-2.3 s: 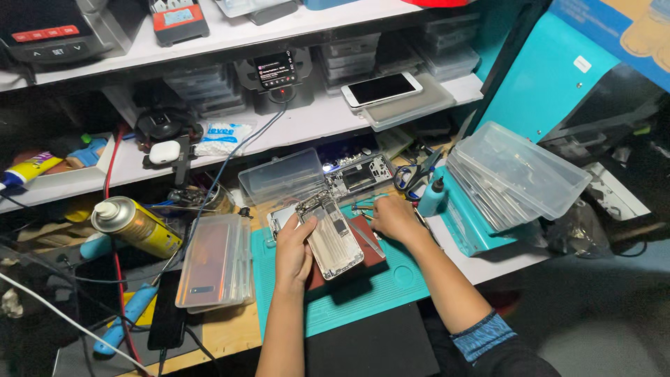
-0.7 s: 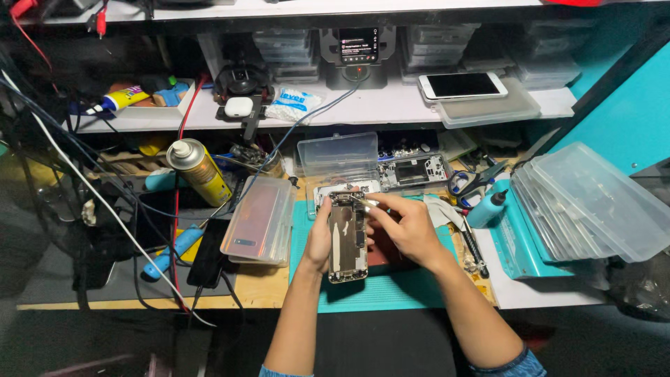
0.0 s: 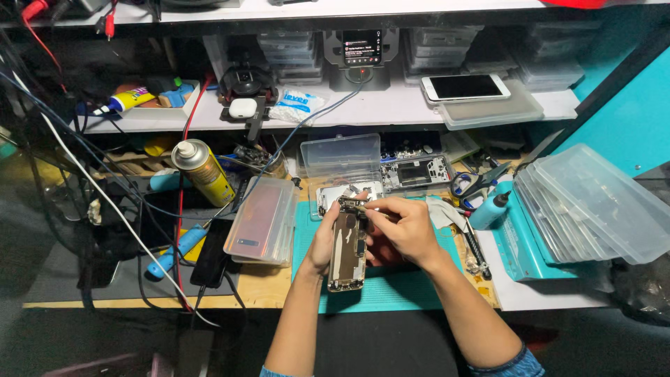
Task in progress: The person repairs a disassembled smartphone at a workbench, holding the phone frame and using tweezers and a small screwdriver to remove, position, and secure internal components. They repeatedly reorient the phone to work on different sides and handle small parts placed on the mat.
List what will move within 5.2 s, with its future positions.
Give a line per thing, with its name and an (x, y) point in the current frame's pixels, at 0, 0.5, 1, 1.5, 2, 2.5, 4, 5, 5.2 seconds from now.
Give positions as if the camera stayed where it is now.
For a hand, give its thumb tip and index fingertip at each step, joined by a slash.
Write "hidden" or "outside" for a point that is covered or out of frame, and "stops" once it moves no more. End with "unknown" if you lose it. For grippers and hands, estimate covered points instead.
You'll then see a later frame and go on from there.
silver smartphone frame: (349, 245) (349, 246) (350, 236) (355, 232) (350, 233) (354, 234) (339, 219) (325, 227) (322, 229)
small brass screwdriver: (383, 213) (384, 213) (386, 205) (387, 202) (388, 206) (391, 208) (392, 195) (379, 171) (363, 169)
narrow phone logic board: (361, 230) (361, 232) hidden hidden hidden hidden (344, 206) (332, 216) (328, 217)
left hand: (334, 201)/(365, 193) (337, 202)/(366, 194) (355, 205)/(359, 183) (364, 202)/(362, 180) (356, 202)/(357, 182) (358, 201)/(360, 186) (317, 181)/(341, 175) (297, 198)/(336, 203) (291, 198)/(334, 205)
right hand: (371, 214)/(368, 206) (372, 213)/(369, 206) (383, 198)/(380, 204) (386, 194)/(383, 196) (384, 190)/(377, 200) (384, 195)/(380, 200) (393, 186)/(377, 179) (370, 168)/(368, 174) (355, 171)/(356, 174)

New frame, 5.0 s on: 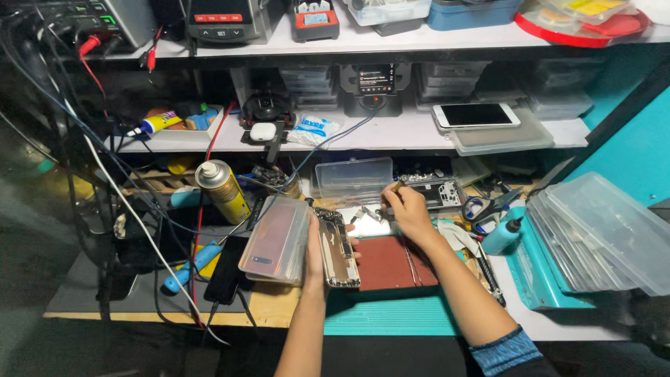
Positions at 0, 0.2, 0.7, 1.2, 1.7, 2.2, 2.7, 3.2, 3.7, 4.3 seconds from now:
silver smartphone frame: (336, 248) (333, 249) (358, 242) (365, 249) (366, 252) (357, 259) (349, 260) (356, 257) stops
small brass screwdriver: (394, 192) (377, 189) (412, 194) (398, 219) (400, 223) (397, 228) (388, 227) (398, 228) stops
narrow phone logic board: (344, 237) (340, 238) (366, 230) (378, 237) (378, 241) hidden hidden hidden hidden hidden
left hand: (309, 216)/(348, 224) (303, 217)/(346, 225) (333, 211)/(365, 208) (348, 214)/(373, 202) (349, 217)/(378, 208) (366, 231)/(371, 216) (362, 229)/(363, 213) (370, 226)/(372, 211) stops
right hand: (385, 188)/(382, 194) (369, 191)/(370, 194) (401, 195)/(397, 192) (389, 223)/(385, 215) (387, 222)/(384, 215) (394, 222)/(391, 226) (385, 223)/(378, 228) (397, 219)/(387, 226) (397, 223)/(389, 225) (394, 225)/(385, 224)

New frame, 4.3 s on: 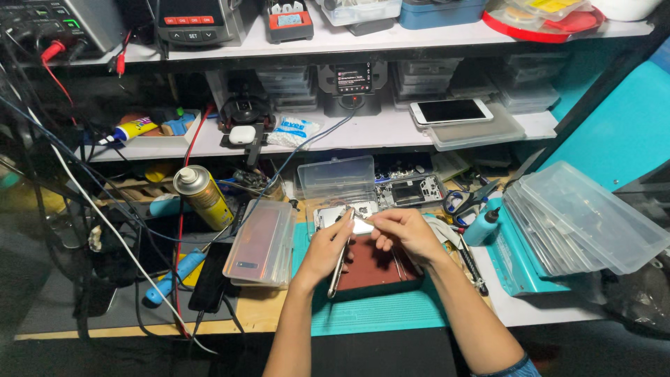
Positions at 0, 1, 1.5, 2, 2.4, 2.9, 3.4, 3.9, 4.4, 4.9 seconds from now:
silver smartphone frame: (340, 256) (322, 248) (326, 248) (328, 247) (337, 247) (347, 242) (355, 234) stops
small brass screwdriver: (377, 225) (381, 215) (368, 195) (366, 188) (413, 197) (411, 222) hidden hidden hidden hidden
narrow phone logic board: hidden (334, 235) (337, 235) (340, 234) (349, 234) (357, 229) (362, 219) stops
left hand: (351, 223)/(354, 208) (310, 226)/(337, 218) (323, 233)/(336, 223) (325, 232)/(337, 222) (333, 233)/(344, 226) (341, 226)/(349, 217) (348, 223)/(353, 218) (351, 226)/(359, 221) (349, 227)/(355, 226) (348, 228)/(351, 228)
right hand: (377, 222)/(368, 221) (374, 210)/(365, 194) (360, 194)/(358, 193) (363, 190)/(364, 189) (409, 204)/(417, 201) (421, 235)/(423, 233) (372, 234)/(378, 225) (369, 231)/(373, 222) (365, 231)/(373, 223) (369, 231)/(377, 227)

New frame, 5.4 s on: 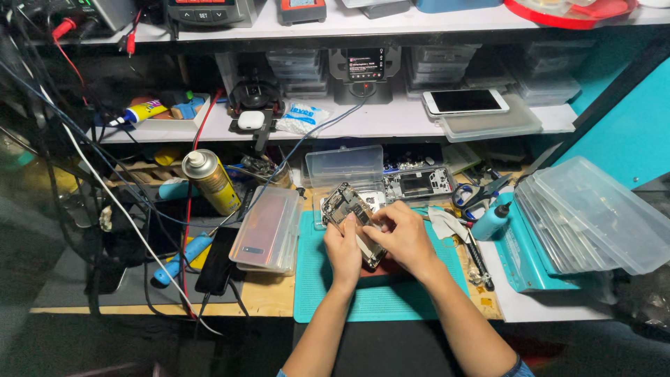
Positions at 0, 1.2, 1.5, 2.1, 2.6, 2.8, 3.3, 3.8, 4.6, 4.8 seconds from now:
silver smartphone frame: (356, 225) (347, 224) (347, 222) (368, 239) (370, 242) (368, 239) (368, 239) (369, 238) (377, 241) (378, 243)
narrow phone logic board: (362, 212) (364, 208) (366, 209) (393, 218) (386, 220) (382, 219) stops
left hand: (350, 215)/(354, 221) (339, 213)/(343, 210) (340, 211)/(343, 205) (360, 225)/(347, 200) (361, 222)/(368, 224) (360, 221)/(364, 224) (360, 219)/(364, 223) (361, 219)/(364, 222) (370, 218)/(373, 218) (371, 219)/(373, 217)
right hand: (366, 231)/(374, 220) (373, 223)/(378, 219) (383, 221)/(385, 213) (410, 214)/(416, 215) (402, 219)/(410, 223) (397, 220)/(398, 211) (385, 235)/(371, 218) (391, 234)/(376, 219) (382, 217)/(385, 213) (383, 216)/(386, 213)

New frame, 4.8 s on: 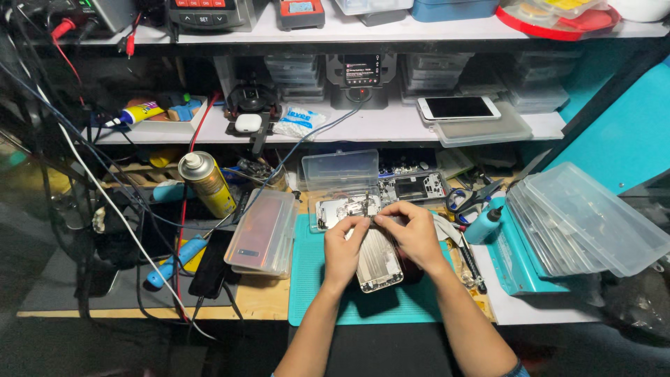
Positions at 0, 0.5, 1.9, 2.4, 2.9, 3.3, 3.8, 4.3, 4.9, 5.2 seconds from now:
right hand: (378, 219)/(381, 216) (382, 218)/(380, 216) (387, 216)/(384, 209) (395, 212)/(390, 205) (396, 213)/(392, 206) (393, 217)/(389, 208) (384, 225)/(384, 208) (385, 224)/(382, 210) stops

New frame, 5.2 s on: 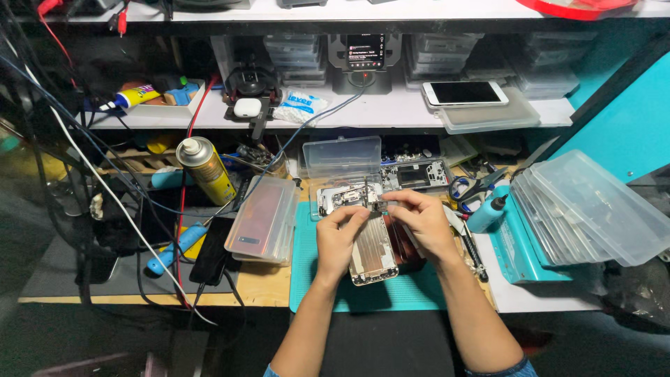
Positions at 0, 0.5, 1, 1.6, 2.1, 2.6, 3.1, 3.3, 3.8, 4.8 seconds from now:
silver smartphone frame: (370, 238) (368, 237) (370, 237) (371, 237) (369, 236) (360, 233) (349, 231) (343, 230) (320, 225) (357, 221)
narrow phone logic board: (378, 207) (378, 207) (379, 209) (379, 209) (378, 209) (375, 207) (362, 214) (369, 200) (358, 192) hidden
left hand: (366, 213)/(367, 211) (361, 210)/(364, 210) (366, 213)/(367, 210) (366, 212)/(367, 210) (365, 212)/(366, 210) (355, 207)/(356, 205) (341, 204)/(343, 202) (334, 205)/(336, 196) (308, 213)/(300, 187) (350, 207)/(348, 190)
right hand: (390, 209)/(384, 197) (390, 208)/(384, 196) (389, 212)/(387, 201) (390, 212)/(387, 202) (387, 211)/(384, 203) (396, 203)/(387, 204) (382, 225)/(380, 225) (387, 213)/(386, 213) (371, 190)/(373, 184) (383, 204)/(379, 202)

